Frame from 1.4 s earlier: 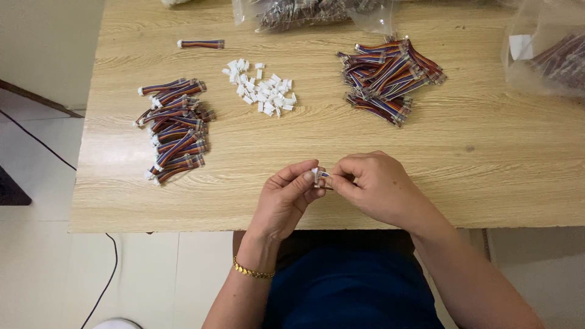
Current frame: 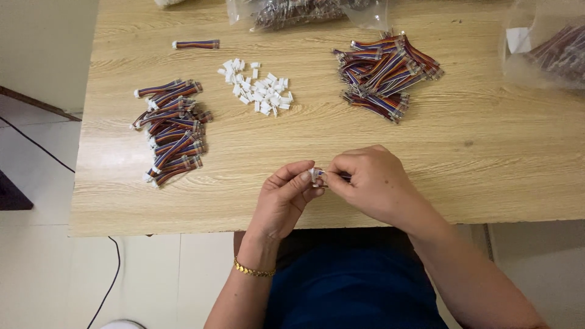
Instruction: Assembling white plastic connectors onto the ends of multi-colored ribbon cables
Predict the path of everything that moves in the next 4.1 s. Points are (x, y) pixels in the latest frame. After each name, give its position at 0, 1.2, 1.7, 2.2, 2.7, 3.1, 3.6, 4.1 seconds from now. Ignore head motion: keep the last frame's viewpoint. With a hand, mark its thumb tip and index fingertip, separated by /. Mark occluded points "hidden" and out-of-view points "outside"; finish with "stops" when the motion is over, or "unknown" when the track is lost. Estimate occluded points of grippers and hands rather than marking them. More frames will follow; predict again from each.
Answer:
multi-colored ribbon cable: (329, 175) (325, 175) (313, 178) (299, 179) (303, 181) (310, 179) (312, 176) (313, 175)
white plastic connector: (313, 175) (311, 172) (303, 174) (292, 176) (294, 176) (302, 175) stops
left hand: (307, 175)/(312, 164) (307, 176)/(310, 163) (297, 177)/(301, 164) (289, 180)/(292, 170) (293, 180)/(296, 170) (300, 178)/(303, 170) stops
right hand: (327, 174)/(338, 183) (326, 174)/(336, 185) (314, 180)/(322, 186) (299, 180)/(307, 186) (306, 182)/(313, 190) (312, 182)/(316, 190) (314, 176)/(322, 186) (314, 172)/(322, 181)

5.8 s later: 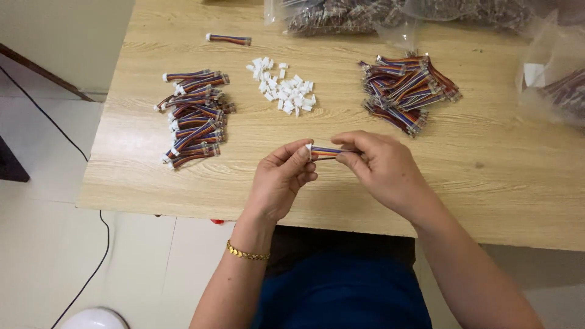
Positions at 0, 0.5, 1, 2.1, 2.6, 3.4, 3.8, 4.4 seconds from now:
white plastic connector: (309, 151) (312, 142) (317, 137) (322, 145) (314, 151) (318, 163) (318, 161) (316, 157)
left hand: (305, 149)/(311, 143) (316, 153)/(320, 155) (321, 154)/(322, 157) (305, 151)/(310, 147) (311, 153)/(314, 152) (318, 163)/(324, 151) (321, 164)/(324, 151) (317, 161)/(321, 149)
right hand: (337, 155)/(331, 141) (342, 152)/(337, 137) (343, 157)/(335, 154) (334, 161)/(334, 165) (333, 177)/(335, 178) (339, 167)/(344, 177) (338, 167)/(346, 175) (335, 166)/(342, 174)

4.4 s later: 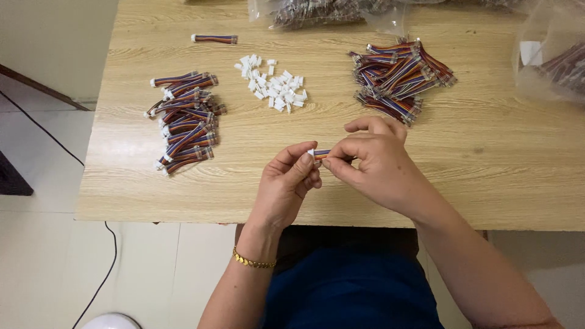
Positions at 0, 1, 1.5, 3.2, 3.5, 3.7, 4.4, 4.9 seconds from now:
white plastic connector: (311, 154) (313, 155) (314, 155) (296, 163) stops
multi-colored ribbon cable: hidden hidden hidden (436, 74) (439, 69) (435, 68) (475, 38) (379, 142)
right hand: (327, 162)/(335, 170) (328, 161)/(335, 168) (330, 162)/(333, 168) (454, 86)/(453, 73) (443, 92)/(451, 70) (441, 94)/(446, 75) (495, 58)/(488, 60) (391, 136)/(384, 140)

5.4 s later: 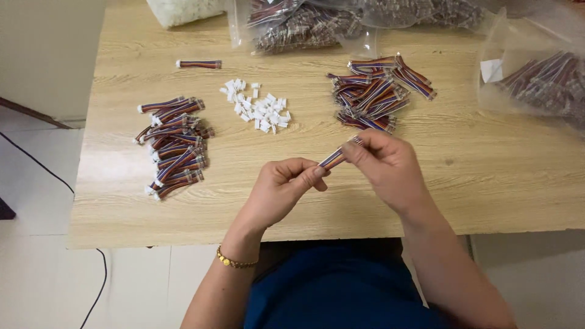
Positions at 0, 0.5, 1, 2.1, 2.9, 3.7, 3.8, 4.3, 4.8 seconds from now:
multi-colored ribbon cable: (336, 157) (338, 157) (336, 159) (314, 171) (319, 158) (317, 175) stops
left hand: (320, 170)/(326, 175) (314, 169)/(323, 171) (316, 169)/(317, 175) (310, 173)/(311, 173) (278, 127)/(271, 130) (296, 165)/(302, 156) (297, 166)/(303, 157) stops
right hand: (345, 145)/(346, 154) (357, 136)/(359, 148) (353, 148)/(356, 147) (318, 175)/(320, 183) (322, 159)/(322, 166) (321, 180)/(323, 188) stops

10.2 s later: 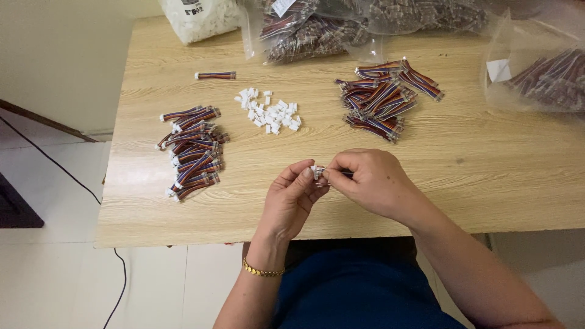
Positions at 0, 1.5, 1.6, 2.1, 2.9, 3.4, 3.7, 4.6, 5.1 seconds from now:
white plastic connector: (315, 171) (315, 171) (315, 172) (315, 170) (315, 169) (319, 170) (321, 169) (322, 165) (324, 161)
left hand: (309, 172)/(312, 164) (307, 172)/(311, 164) (308, 172)/(312, 164) (310, 173)/(312, 163) (310, 173)/(311, 163) (315, 174)/(315, 164) (317, 172)/(316, 162) (321, 168)/(322, 162) (324, 165)/(325, 158)

